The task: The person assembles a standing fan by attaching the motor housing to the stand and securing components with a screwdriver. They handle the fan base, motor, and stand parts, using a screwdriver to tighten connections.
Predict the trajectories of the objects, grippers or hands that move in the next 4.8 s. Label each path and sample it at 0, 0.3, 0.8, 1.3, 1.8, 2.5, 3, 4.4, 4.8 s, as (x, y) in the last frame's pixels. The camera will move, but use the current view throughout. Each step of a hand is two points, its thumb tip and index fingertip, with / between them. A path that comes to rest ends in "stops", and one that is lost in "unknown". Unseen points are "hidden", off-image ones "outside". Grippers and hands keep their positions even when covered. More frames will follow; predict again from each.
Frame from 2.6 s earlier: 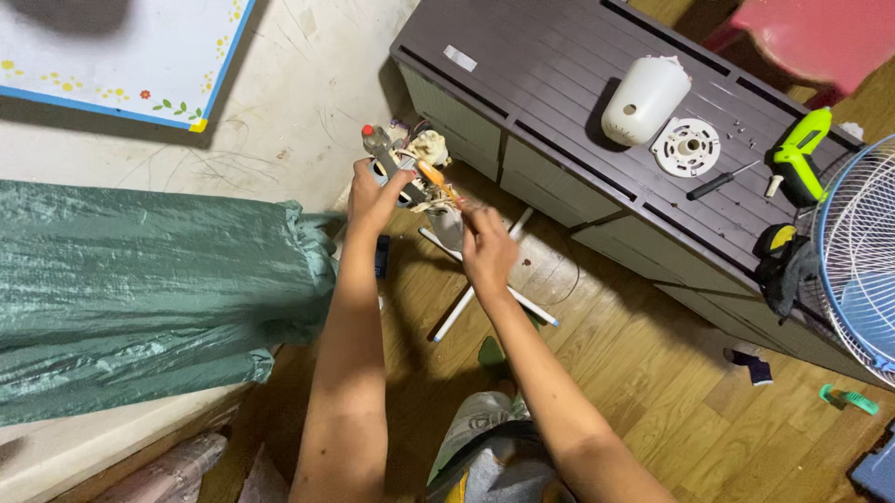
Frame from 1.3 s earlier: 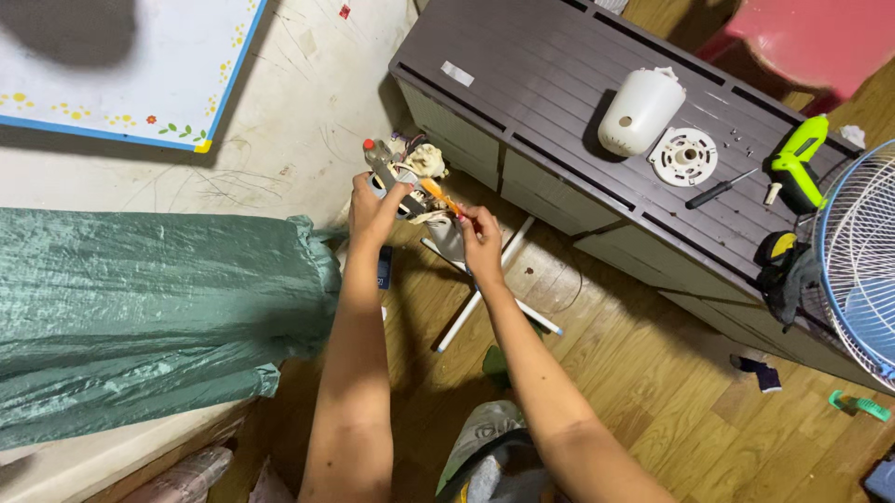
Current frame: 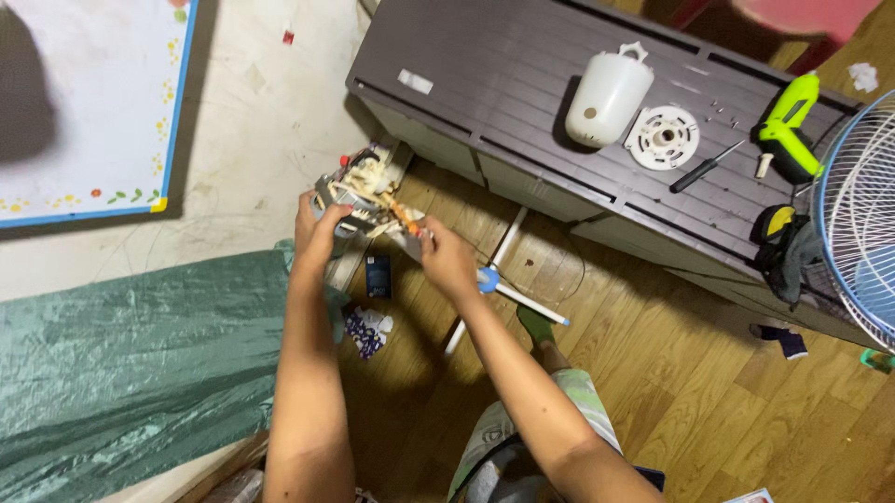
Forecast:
standing fan with exposed motor: (358, 200) (358, 204) (357, 204) (355, 209) (381, 249) (398, 305) (402, 308) stops
orange toothbrush: (404, 217) (410, 209) (437, 217) (414, 201) (421, 261) (446, 318) (458, 326) (461, 318) (455, 313)
left hand: (345, 206)/(325, 189) (343, 209)/(322, 192) (346, 209)/(326, 195) (342, 211)/(321, 195) (373, 265)/(350, 239) (400, 329)/(367, 296) (411, 324)/(363, 297) (404, 338)/(359, 294) (410, 339)/(364, 295)
right hand: (422, 234)/(420, 227) (437, 235)/(422, 216) (463, 250)/(460, 232) (454, 209)/(437, 203) (441, 290)/(437, 278) (448, 327)/(453, 314) (470, 349)/(464, 322) (470, 335)/(473, 326) (454, 315)/(460, 309)

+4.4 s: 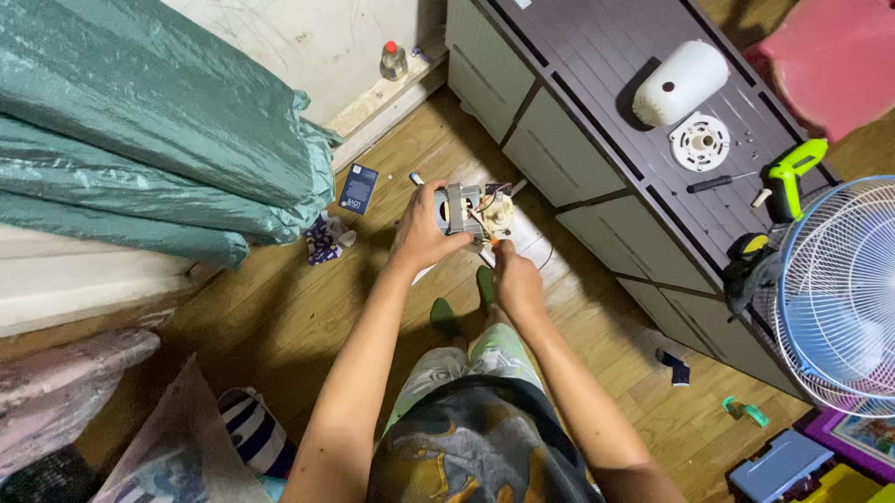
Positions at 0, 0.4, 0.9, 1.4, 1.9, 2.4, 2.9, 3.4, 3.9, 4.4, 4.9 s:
standing fan with exposed motor: (471, 212) (476, 213) (465, 204) (446, 201) (446, 237) (483, 248) (496, 260) (483, 281) (470, 324) (447, 301) (415, 297)
orange toothbrush: (495, 243) (507, 231) (509, 245) (500, 228) (553, 246) (529, 274) (516, 261) (525, 289) (516, 292) (494, 323) (476, 328)
left hand: (466, 234)/(441, 182) (472, 236)/(447, 184) (462, 226)/(435, 181) (445, 224)/(417, 175) (441, 257)/(396, 208) (478, 237)/(431, 223) (492, 248)/(446, 238) (476, 286)/(443, 252) (476, 350)/(458, 298) (448, 322)/(442, 273) (417, 318)/(404, 267)
right hand: (500, 258)/(501, 254) (507, 232)/(513, 230) (525, 263)/(527, 263) (511, 241)/(519, 241) (579, 268)/(579, 266) (537, 304)/(533, 286) (523, 287)/(522, 272) (547, 306)/(536, 297) (536, 308)/(523, 301) (518, 346)/(503, 335) (498, 359)/(488, 338)

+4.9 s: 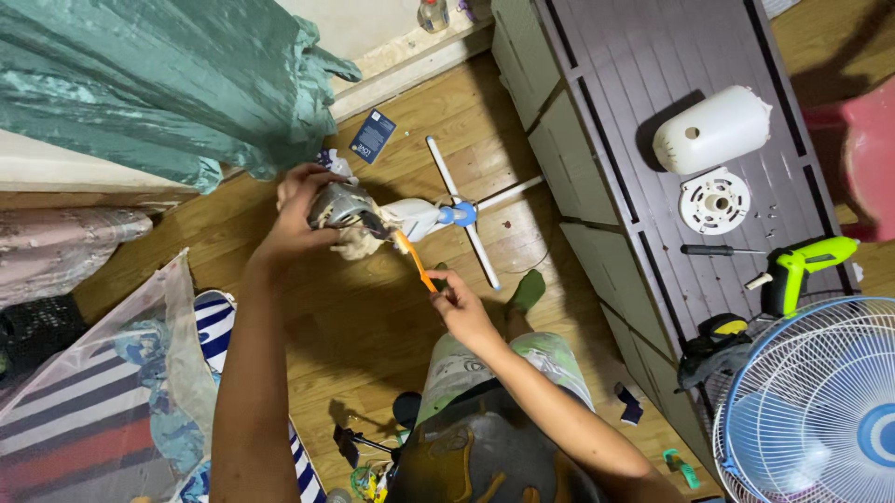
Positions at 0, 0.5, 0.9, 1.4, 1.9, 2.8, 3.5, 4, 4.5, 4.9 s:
standing fan with exposed motor: (347, 217) (332, 219) (283, 213) (193, 209) (146, 203) (166, 198) (259, 169) (250, 164) stops
orange toothbrush: (417, 263) (407, 231) (332, 223) (249, 229) (204, 253) (212, 197) (292, 206) (340, 195) (317, 197) (322, 187)
left hand: (347, 240)/(337, 183) (318, 234)/(328, 188) (258, 240)/(257, 177) (199, 205)/(171, 175) (148, 202)/(119, 170) (174, 195)/(150, 163) (266, 164)/(245, 132) (261, 163)/(240, 131) (267, 165)/(247, 134) (267, 163)/(248, 131)
right hand: (433, 298)/(427, 275) (366, 261)/(370, 254) (308, 252)/(317, 235) (228, 264)/(234, 242) (217, 286)/(213, 260) (223, 228)/(219, 206) (289, 244)/(292, 227) (355, 208)/(351, 205) (322, 203)/(320, 200) (347, 188)/(343, 180)

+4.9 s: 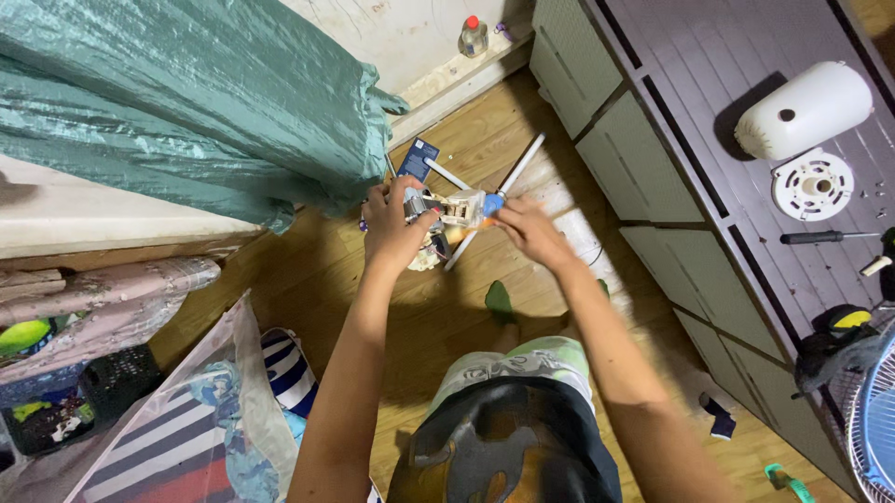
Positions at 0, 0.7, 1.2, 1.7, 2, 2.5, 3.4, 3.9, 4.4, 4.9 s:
orange toothbrush: (473, 228) (478, 203) (474, 184) (457, 169) (473, 178) (449, 226) (481, 213) (540, 198) (475, 214) (471, 204)
left hand: (434, 215)/(417, 186) (438, 212)/(421, 184) (422, 193)/(422, 183) (405, 183)/(412, 181) (392, 193)/(416, 194) (402, 192)/(415, 182) (413, 207)/(394, 177) (418, 213)/(393, 179) (421, 210)/(398, 179) (427, 205)/(403, 170)
right hand: (498, 226)/(494, 219) (499, 205)/(482, 197) (488, 203)/(470, 191) (476, 181)/(454, 171) (509, 181)/(503, 180) (475, 252)/(473, 250) (503, 239)/(505, 234) (570, 210)/(560, 204) (504, 218)/(492, 211) (506, 209)/(493, 204)

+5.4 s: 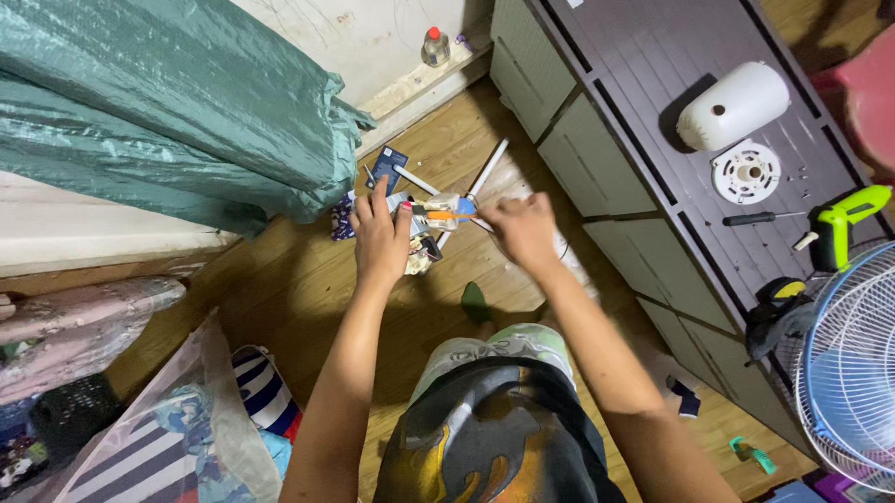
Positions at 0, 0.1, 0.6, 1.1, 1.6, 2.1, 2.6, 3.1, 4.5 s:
standing fan with exposed motor: (417, 226) (417, 227) (412, 231) (443, 241) (446, 244) (447, 237) (450, 236) (451, 236) (452, 228)
orange toothbrush: (454, 215) (473, 212) (489, 219) (481, 183) (461, 224) (478, 222) (522, 186) (529, 187) (506, 215)
left hand: (407, 210)/(383, 178) (411, 213)/(389, 180) (421, 230)/(396, 205) (455, 246)/(431, 219) (458, 254)/(436, 225) (459, 246)/(437, 216) (462, 238)/(436, 212) (462, 240)/(434, 213) (462, 232)/(438, 205)
right hand: (489, 224)/(482, 219) (505, 208)/(507, 206) (508, 232)/(510, 231) (507, 196)/(509, 194) (499, 220)/(495, 216) (507, 227)/(504, 222) (550, 197)/(543, 191) (547, 194)/(548, 194) (534, 223)/(527, 214)

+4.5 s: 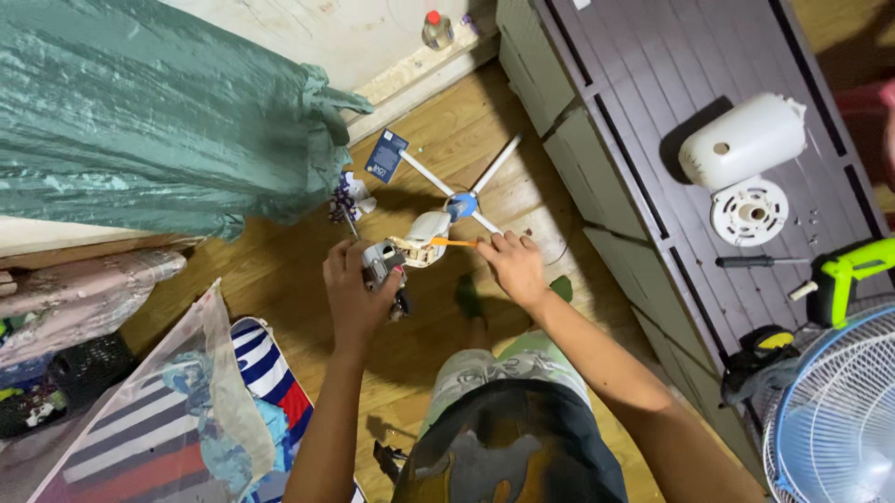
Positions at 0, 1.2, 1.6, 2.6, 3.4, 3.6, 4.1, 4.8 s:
standing fan with exposed motor: (386, 268) (380, 256) (380, 249) (378, 249) (377, 257) (380, 261) (381, 266) (393, 278)
orange toothbrush: (459, 243) (451, 256) (477, 262) (437, 245) (453, 227) (461, 218) (455, 231) (507, 229)
left hand: (397, 272)/(370, 244) (391, 258)/(366, 229) (388, 248)/(360, 222) (386, 248)/(362, 221) (383, 257)/(358, 230) (386, 260)/(361, 234) (388, 268)/(362, 241) (330, 265)/(343, 240)
right hand: (490, 252)/(482, 242) (474, 262)/(481, 261) (503, 274)/(504, 273) (444, 249)/(442, 244) (468, 239)/(467, 235) (478, 234)/(474, 228) (479, 246)/(478, 243) (490, 261)/(497, 263)

